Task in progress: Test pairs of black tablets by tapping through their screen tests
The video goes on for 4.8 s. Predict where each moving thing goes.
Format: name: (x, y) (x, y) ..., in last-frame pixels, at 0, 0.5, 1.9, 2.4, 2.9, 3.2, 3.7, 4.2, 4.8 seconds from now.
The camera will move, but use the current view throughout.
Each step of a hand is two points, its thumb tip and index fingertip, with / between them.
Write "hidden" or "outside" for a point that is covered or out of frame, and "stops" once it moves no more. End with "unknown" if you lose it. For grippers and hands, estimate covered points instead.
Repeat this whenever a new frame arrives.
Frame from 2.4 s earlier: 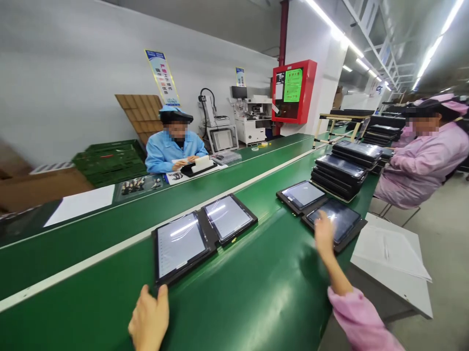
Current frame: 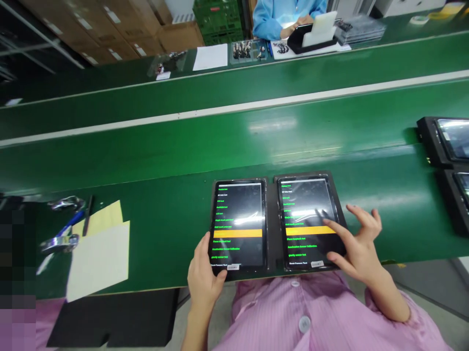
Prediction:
left hand: (223, 269)/(206, 233) (223, 259)/(215, 226) (266, 211)/(254, 209) (258, 205)/(250, 204) (254, 185)/(248, 190) (263, 171)/(266, 182) (261, 173)/(266, 182) (265, 170)/(260, 182) (272, 193)/(274, 185)
right hand: (323, 251)/(320, 219) (305, 236)/(302, 219) (315, 185)/(308, 189) (327, 178)/(315, 189) (327, 176)/(313, 186) (328, 176)/(314, 185) (334, 176)/(316, 184) (332, 171)/(320, 176) (331, 171)/(322, 174)

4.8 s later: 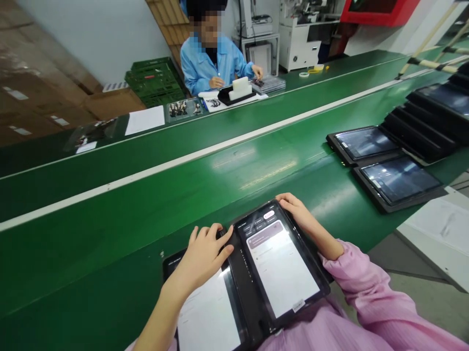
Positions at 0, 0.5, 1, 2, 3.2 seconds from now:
left hand: (231, 242)/(234, 230) (211, 241)/(226, 221) (210, 265)/(216, 236) (222, 282)/(232, 239) (226, 274)/(230, 248)
right hand: (277, 199)/(273, 202) (271, 208)/(267, 218) (273, 235)/(266, 197) (287, 236)/(287, 215) (290, 230)/(286, 215)

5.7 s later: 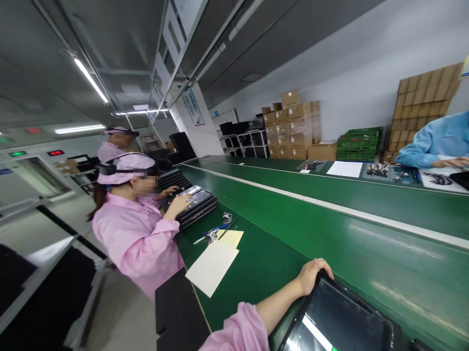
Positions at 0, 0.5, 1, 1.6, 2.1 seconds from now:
black tablet in foam tray: (339, 324) (333, 347) outside stops
left hand: (312, 256)/(333, 281) (314, 255)/(331, 278) (316, 258)/(329, 276) (311, 277)/(314, 265) (290, 343)/(294, 289)

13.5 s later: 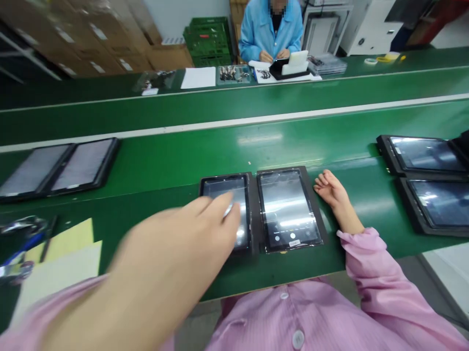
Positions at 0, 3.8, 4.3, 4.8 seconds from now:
black tablet in foam tray: (84, 165) (84, 165) (144, 158) (169, 150)
left hand: (218, 219)/(240, 209) (236, 194)/(237, 192) (149, 168)/(162, 167) (199, 160)/(208, 160)

